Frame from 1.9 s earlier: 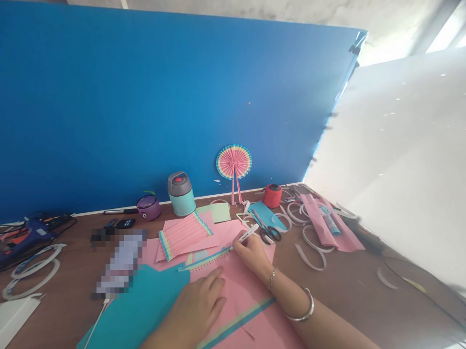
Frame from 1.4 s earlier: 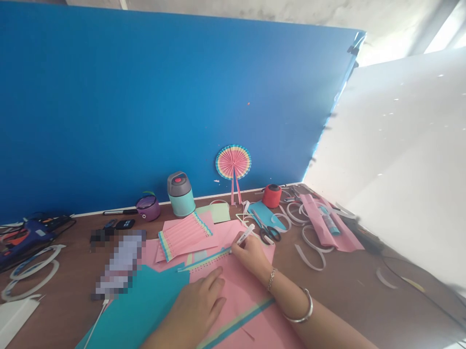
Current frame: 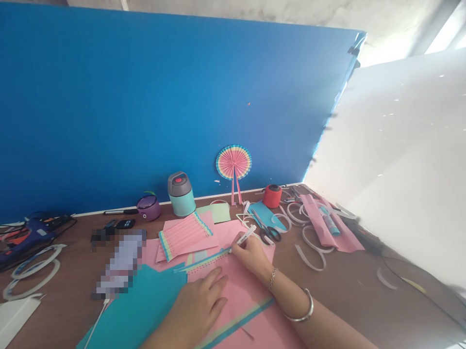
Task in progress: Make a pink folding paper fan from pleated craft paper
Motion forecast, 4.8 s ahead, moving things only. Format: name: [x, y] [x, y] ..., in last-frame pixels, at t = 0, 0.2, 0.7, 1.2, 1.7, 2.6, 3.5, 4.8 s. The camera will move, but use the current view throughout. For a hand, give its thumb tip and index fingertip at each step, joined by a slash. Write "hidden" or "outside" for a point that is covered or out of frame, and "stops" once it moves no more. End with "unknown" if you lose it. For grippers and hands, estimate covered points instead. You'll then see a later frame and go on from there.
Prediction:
white marker pen: [243, 238] [245, 237] [244, 237] [248, 235] [248, 234] [250, 233] [251, 232] [254, 230]
right hand: [236, 247]/[238, 250] [237, 246]/[239, 249] [237, 245]/[241, 249] [240, 244]/[244, 246] [240, 244]/[243, 247] [242, 243]/[245, 245] [244, 242]/[249, 244] [247, 238]/[249, 241]

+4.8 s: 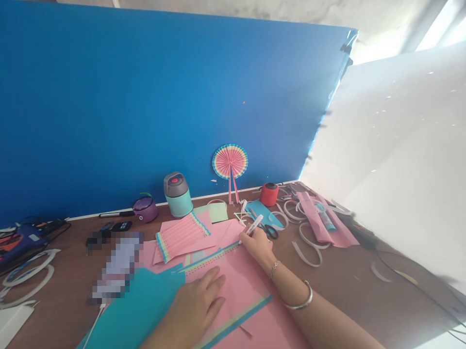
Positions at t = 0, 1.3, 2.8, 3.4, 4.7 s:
white marker pen: [251, 229] [255, 226] [259, 244] [257, 241] hidden
flat pink sheet with blue-green borders and dots: [224, 291] [204, 286] [201, 275] [201, 274] [243, 257]
left hand: [219, 298]/[225, 280] [209, 285]/[216, 272] [227, 310]/[232, 280] [232, 302]/[236, 270] [207, 223]/[202, 219]
right hand: [244, 237]/[247, 240] [241, 222]/[239, 227] [244, 243]/[248, 254] [242, 239]/[249, 251] unknown

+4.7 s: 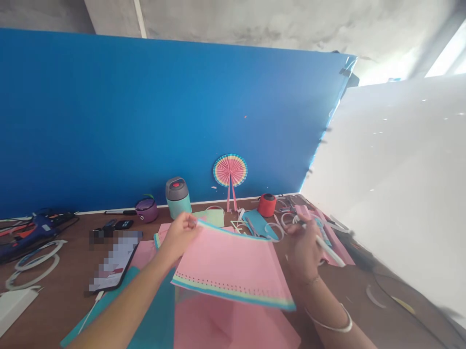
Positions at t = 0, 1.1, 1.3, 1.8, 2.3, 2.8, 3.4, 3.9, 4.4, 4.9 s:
white marker pen: hidden [237, 242] [249, 244] [239, 240] [221, 247] [217, 249] [222, 248] stops
flat pink sheet with blue-green borders and dots: [233, 264] [231, 287] [233, 289] [230, 289] stops
left hand: [202, 227]/[198, 223] [222, 302]/[223, 280] [220, 299]/[224, 281] [220, 298]/[224, 282] [219, 296]/[222, 281] [217, 298]/[214, 282] stops

